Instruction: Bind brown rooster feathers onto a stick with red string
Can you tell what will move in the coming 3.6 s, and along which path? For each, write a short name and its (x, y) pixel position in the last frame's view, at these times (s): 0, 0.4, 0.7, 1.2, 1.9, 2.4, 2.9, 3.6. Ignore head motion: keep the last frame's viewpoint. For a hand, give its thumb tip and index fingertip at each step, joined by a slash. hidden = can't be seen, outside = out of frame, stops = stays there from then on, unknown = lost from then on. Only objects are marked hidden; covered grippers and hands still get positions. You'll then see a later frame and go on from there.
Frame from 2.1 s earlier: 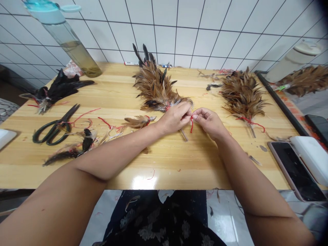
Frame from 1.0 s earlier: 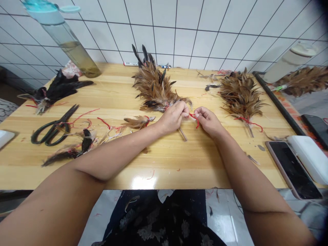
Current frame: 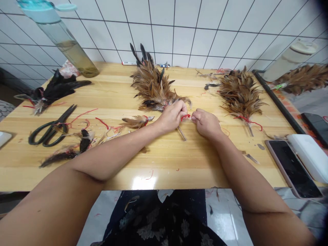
piece of red string: (186, 117) (186, 117) (185, 116) (186, 114) (187, 113) (187, 113) (185, 115) (193, 117)
left hand: (182, 112)/(184, 114) (183, 110)/(184, 109) (182, 110)/(183, 108) (181, 110)/(184, 108) (182, 109)/(185, 108) (189, 117)/(190, 116) (186, 118)/(185, 121) (184, 116)/(185, 120)
right hand: (195, 118)/(192, 123) (192, 117)/(191, 122) (193, 116)/(192, 121) (198, 112)/(197, 119) (190, 116)/(188, 110) (192, 116)/(193, 123) (196, 115)/(194, 120) (202, 112)/(200, 119)

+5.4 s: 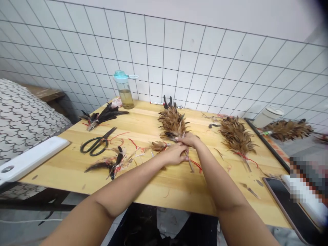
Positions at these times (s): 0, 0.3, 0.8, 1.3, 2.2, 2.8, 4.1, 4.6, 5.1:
large brown feather duster with black tip: (173, 124) (174, 121) (164, 108) (164, 109) (182, 107) (183, 111) (191, 107) (198, 110) (192, 112)
left hand: (189, 160)/(188, 154) (189, 153)/(189, 154) (182, 132)/(183, 135) (179, 134)/(181, 133) (182, 133)/(180, 138) (183, 137)/(184, 140) (180, 139)/(180, 139) (185, 143)/(187, 143) (181, 139)/(184, 141)
right hand: (176, 139)/(180, 141) (179, 135)/(181, 141) (180, 138)/(181, 133) (185, 136)/(182, 138) (182, 136)/(182, 141) (179, 140)/(176, 142) (179, 138)/(176, 141) (181, 137)/(178, 141) (183, 137)/(181, 142)

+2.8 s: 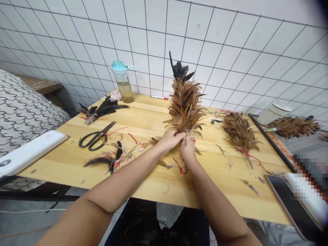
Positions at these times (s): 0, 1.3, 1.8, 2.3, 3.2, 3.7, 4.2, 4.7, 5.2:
large brown feather duster with black tip: (185, 106) (195, 102) (202, 105) (195, 107) (186, 99) (186, 96) (214, 92) (215, 98) (183, 100)
small tuft of brown feathers: (155, 141) (155, 141) (155, 141) (155, 141) (155, 141) (155, 141) (186, 145) (182, 123) (179, 127)
left hand: (185, 134)/(186, 137) (182, 136)/(181, 135) (186, 140)/(189, 140) (183, 136)/(185, 137) (181, 143)/(182, 141) (181, 140)/(182, 141) (178, 130)/(180, 131) (178, 131)/(178, 131) (190, 136)/(184, 135)
right hand: (180, 136)/(178, 139) (181, 134)/(178, 137) (182, 133)/(180, 137) (185, 133)/(183, 138) (183, 133)/(180, 138) (185, 133)/(185, 137) (204, 126)/(202, 132) (207, 125)/(205, 132) (188, 133)/(185, 136)

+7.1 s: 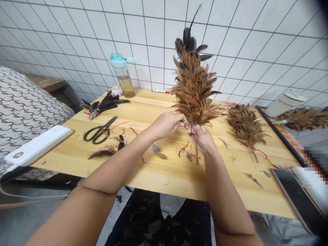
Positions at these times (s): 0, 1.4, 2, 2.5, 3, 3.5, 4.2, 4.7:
large brown feather duster with black tip: (194, 86) (200, 79) (171, 89) (172, 98) (174, 96) (182, 93) (173, 86) (171, 83)
left hand: (182, 122)/(185, 124) (177, 118)/(178, 118) (180, 121)/(183, 124) (181, 125)/(185, 127) (183, 126)/(183, 118) (186, 126)/(186, 128) (193, 131)/(190, 129) (189, 127)/(187, 124)
right hand: (195, 123)/(192, 129) (203, 123)/(203, 130) (189, 129)/(193, 138) (189, 133)/(186, 133) (189, 132)/(188, 132) (189, 127)/(188, 132) (189, 133)/(186, 133) (187, 133)/(181, 131)

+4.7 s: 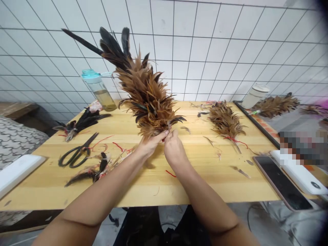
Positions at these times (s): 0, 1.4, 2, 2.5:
large brown feather duster with black tip: (145, 92) (175, 76) (229, 66) (237, 86)
left hand: (169, 131)/(169, 128) (174, 135)/(173, 133) (183, 145)/(182, 155) (188, 157)/(189, 167)
right hand: (169, 138)/(164, 136) (171, 127)/(174, 133) (194, 115)/(198, 118) (199, 115)/(204, 118)

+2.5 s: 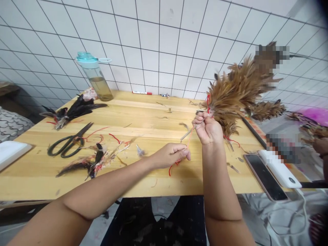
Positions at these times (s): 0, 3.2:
large brown feather duster with black tip: (241, 87) (180, 91)
left hand: (190, 151)/(189, 161) (173, 126)/(173, 131)
right hand: (201, 112)/(206, 115) (191, 127)/(188, 132)

